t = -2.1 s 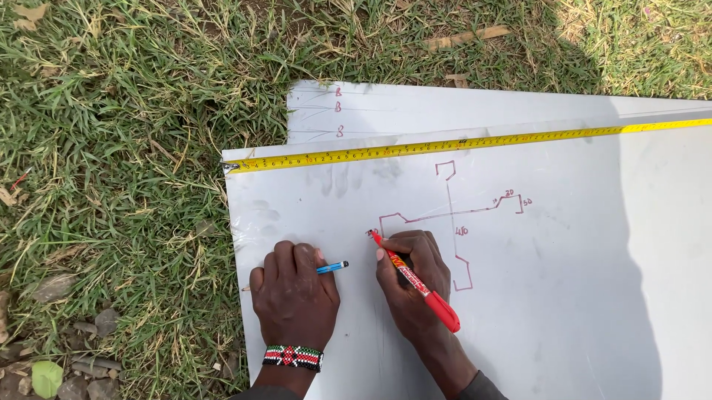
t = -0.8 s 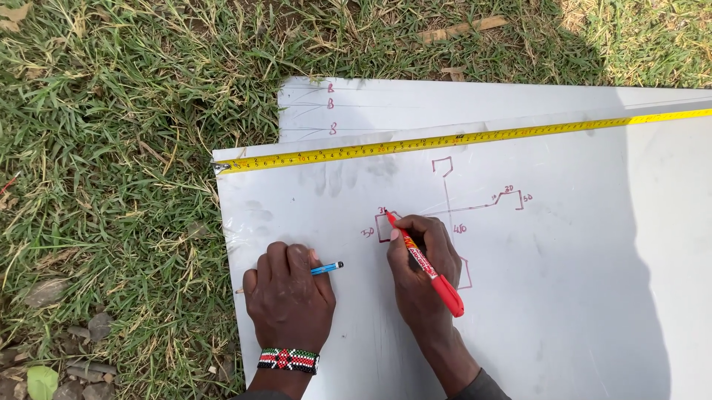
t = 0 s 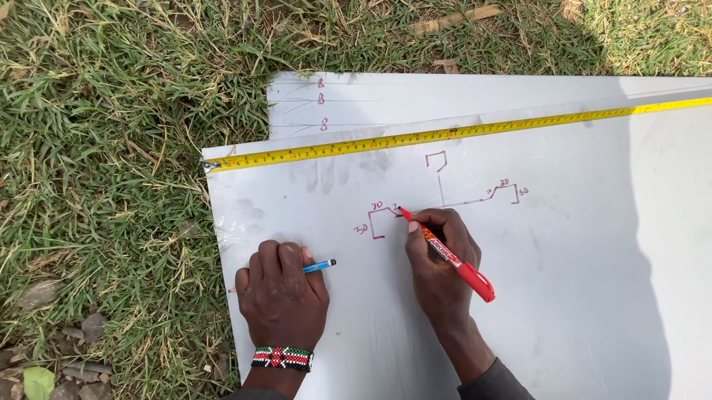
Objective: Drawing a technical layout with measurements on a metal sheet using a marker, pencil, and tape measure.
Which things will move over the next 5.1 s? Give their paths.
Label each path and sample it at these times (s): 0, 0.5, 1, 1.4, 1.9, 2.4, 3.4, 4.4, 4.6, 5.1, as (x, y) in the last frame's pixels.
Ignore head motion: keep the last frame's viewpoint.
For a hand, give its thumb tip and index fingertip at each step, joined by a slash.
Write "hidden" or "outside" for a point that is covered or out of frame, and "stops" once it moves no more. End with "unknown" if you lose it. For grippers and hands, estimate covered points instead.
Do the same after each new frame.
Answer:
red marker: (446, 253) (447, 265) (434, 281) (509, 287) (574, 251) (577, 262) (522, 257) (525, 310) (539, 306) (511, 314)
red marker cap: (477, 282) (487, 293) (470, 305) (548, 323) (622, 276) (625, 291) (584, 251) (412, 295) (441, 303) (488, 343)
blue pencil: (289, 276) (290, 275) (291, 275) (291, 275) (295, 274) (294, 274) (294, 272) (365, 351) (395, 366) (491, 356)
left hand: (303, 252)/(295, 260) (304, 252)/(296, 260) (304, 252)/(297, 258) (304, 252)/(296, 261) (304, 253)/(296, 262) (302, 252)/(294, 263) (308, 257)/(305, 264) (414, 300)/(397, 310) (454, 311)/(430, 320) (552, 340)/(502, 315)
right hand: (417, 226)/(414, 224) (416, 238)/(415, 240) (404, 252)/(407, 259) (482, 251)/(477, 246) (548, 220)/(539, 224) (553, 230)/(544, 232) (511, 261)/(509, 294) (553, 369)/(515, 333) (572, 357)/(521, 323) (532, 355)/(507, 354)

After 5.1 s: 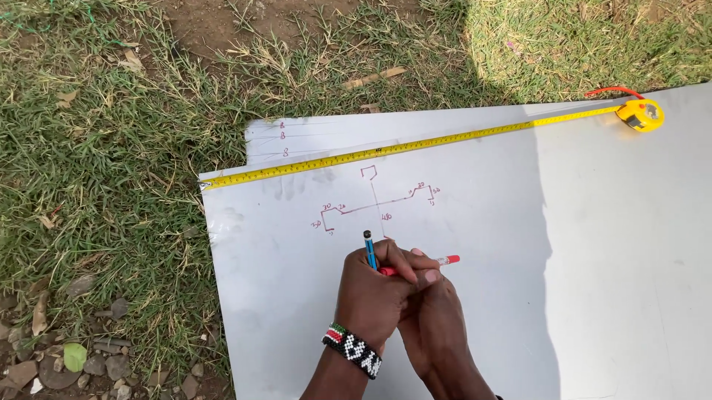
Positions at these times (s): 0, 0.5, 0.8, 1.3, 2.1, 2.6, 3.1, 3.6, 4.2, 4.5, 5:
red marker: (423, 266) (525, 277) (514, 272) stops
red marker cap: (390, 271) (496, 270) (490, 266) stops
blue pencil: (373, 260) (322, 246) (331, 259) (313, 242) (221, 181) (220, 179) (226, 174) (246, 186) (301, 200) (316, 194) (315, 194)
yellow tape measure: (432, 141) (432, 141) (432, 141) (432, 141) (401, 154) (402, 157) (401, 158) (404, 158) (403, 153) (399, 156) (387, 162)
left hand: (401, 244)/(381, 239) (322, 223)/(344, 222) (335, 235)/(364, 234) (299, 217)/(302, 200) (202, 184)/(193, 170) (201, 186)/(195, 170) (201, 184)/(194, 170) (201, 184)/(195, 170) (200, 186)/(202, 174) (201, 187)/(204, 177) (194, 187)/(200, 179)
right hand: (411, 270)/(396, 271) (525, 262)/(506, 283) (404, 276)/(384, 278) (296, 266)/(303, 264) (196, 181)/(196, 182) (199, 178)/(198, 182) (202, 175)/(200, 179) (230, 204)/(237, 219) (290, 187)/(281, 186) (307, 181)/(299, 179) (303, 182)/(297, 182)

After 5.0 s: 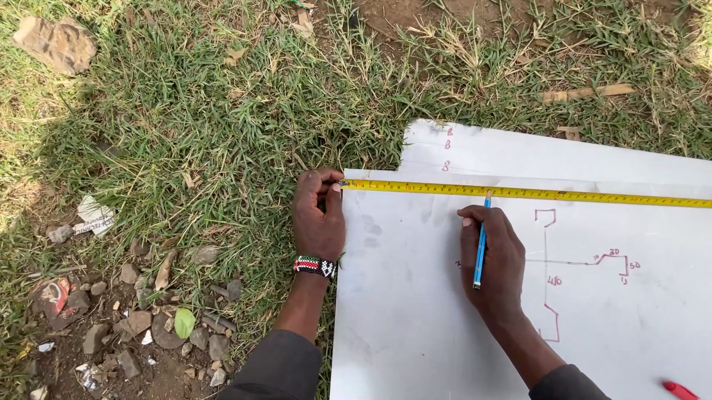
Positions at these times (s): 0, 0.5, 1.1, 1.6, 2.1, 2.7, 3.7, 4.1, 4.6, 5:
blue pencil: (483, 240) (478, 240) (472, 240) (472, 240) (466, 240) (426, 197) (426, 192) (425, 202) (470, 205) (472, 212)
yellow tape measure: (526, 194) (509, 193) (489, 194) (484, 193) (492, 194) (481, 192) (487, 192) (494, 191) (516, 194) (528, 193)
right hand: (470, 220)/(460, 217) (467, 220)/(456, 217) (463, 221)/(451, 219) (463, 221)/(452, 219) (436, 206)/(424, 200) (399, 189)/(391, 191) (399, 187)/(389, 187) (418, 220)/(419, 235) (455, 186)/(453, 178) (457, 189)/(454, 183)

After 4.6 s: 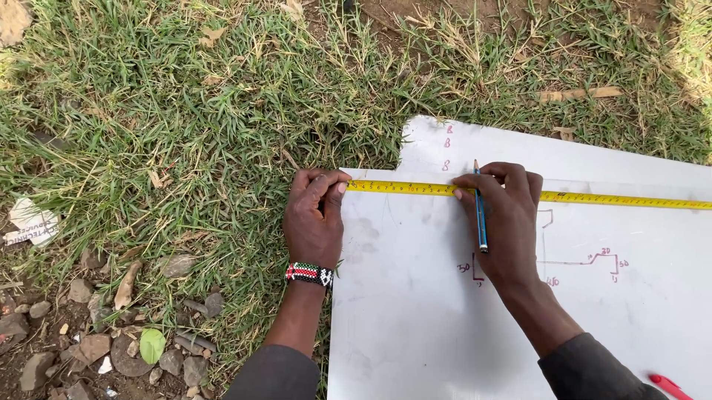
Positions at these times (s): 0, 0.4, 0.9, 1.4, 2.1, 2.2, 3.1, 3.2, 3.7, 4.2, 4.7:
blue pencil: (479, 207) (479, 213) (481, 213) (482, 214) (519, 227) (513, 257) (484, 302) (483, 301) (475, 258) (456, 207) (454, 211)
yellow tape measure: (530, 196) (539, 195) (544, 193) (552, 193) (564, 195) (557, 196) (543, 195) (543, 195) (538, 195) (529, 194) (520, 193)
left hand: (337, 183)/(349, 182) (341, 186)/(350, 178) (373, 183)/(378, 180) stops
right hand: (463, 187)/(461, 178) (463, 190)/(460, 183) (465, 191)/(462, 181) (466, 190)/(464, 180) (508, 202)/(498, 189) (495, 226)/(482, 215) (460, 272)/(453, 261) (460, 273)/(455, 261) (447, 236)/(437, 230) (428, 192)/(420, 190) (429, 195)/(423, 194)

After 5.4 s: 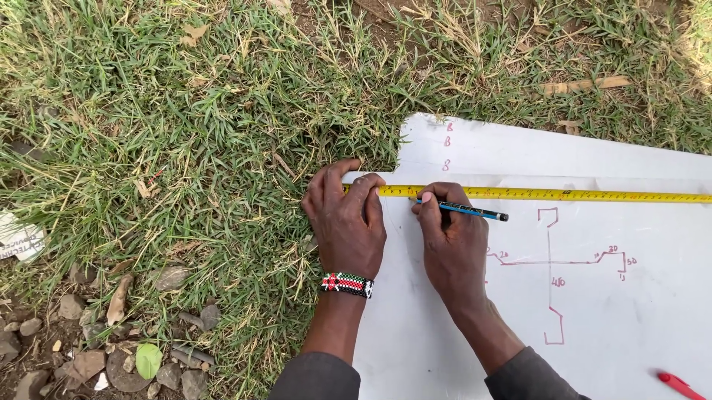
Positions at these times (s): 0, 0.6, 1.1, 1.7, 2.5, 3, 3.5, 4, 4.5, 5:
blue pencil: (459, 209) (463, 214) (456, 213) (465, 199) (464, 196) (478, 206) (481, 205) (483, 204) stops
yellow tape measure: (528, 193) (523, 194) (521, 195) (525, 196) (532, 196) (553, 200) stops
right hand: (432, 195)/(424, 193) (434, 197)/(428, 198) (427, 196)/(419, 198) (434, 188)/(422, 196) (432, 187)/(424, 195) (449, 220)/(445, 234) (449, 201)/(439, 196) (449, 200)/(440, 196) (448, 195)/(434, 198) (449, 195)/(438, 192)

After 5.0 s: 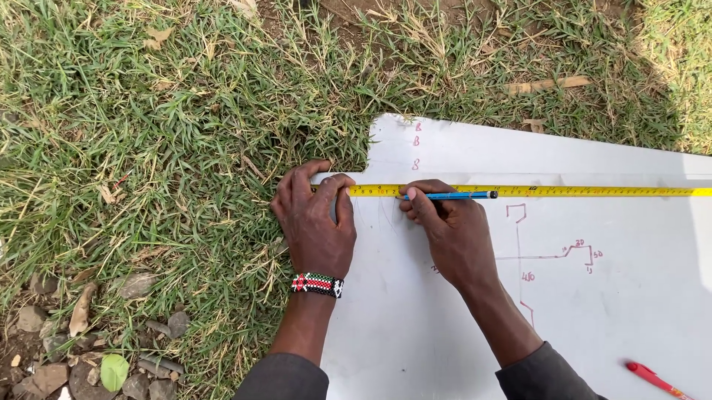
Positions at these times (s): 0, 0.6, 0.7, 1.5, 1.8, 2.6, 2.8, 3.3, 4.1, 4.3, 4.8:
blue pencil: (447, 196) (444, 201) (433, 188) (524, 357) (524, 358) (527, 362) (524, 356) (514, 358) (669, 204) (670, 205) (655, 199)
yellow tape measure: (514, 191) (513, 192) (517, 192) (555, 193) (577, 191) (563, 181) (543, 182) (571, 195) (612, 202) (607, 202) (587, 200)
left hand: (342, 191)/(350, 187) (341, 191)/(348, 188) (341, 191)/(348, 189) (344, 197)/(350, 187) (356, 198)/(372, 185) (369, 193)/(385, 189) (365, 192)/(379, 189) (377, 190)/(383, 188) (378, 197)/(381, 190) (375, 197)/(381, 190) (379, 193)/(382, 188)
right hand: (414, 192)/(404, 190) (411, 196)/(401, 192) (402, 194)/(397, 199) (530, 365)/(511, 334) (529, 358)/(510, 335) (528, 362)/(511, 336) (524, 359)/(506, 336) (521, 365)/(501, 336) (656, 203)/(646, 199) (654, 206)/(644, 200) (633, 202)/(629, 193)

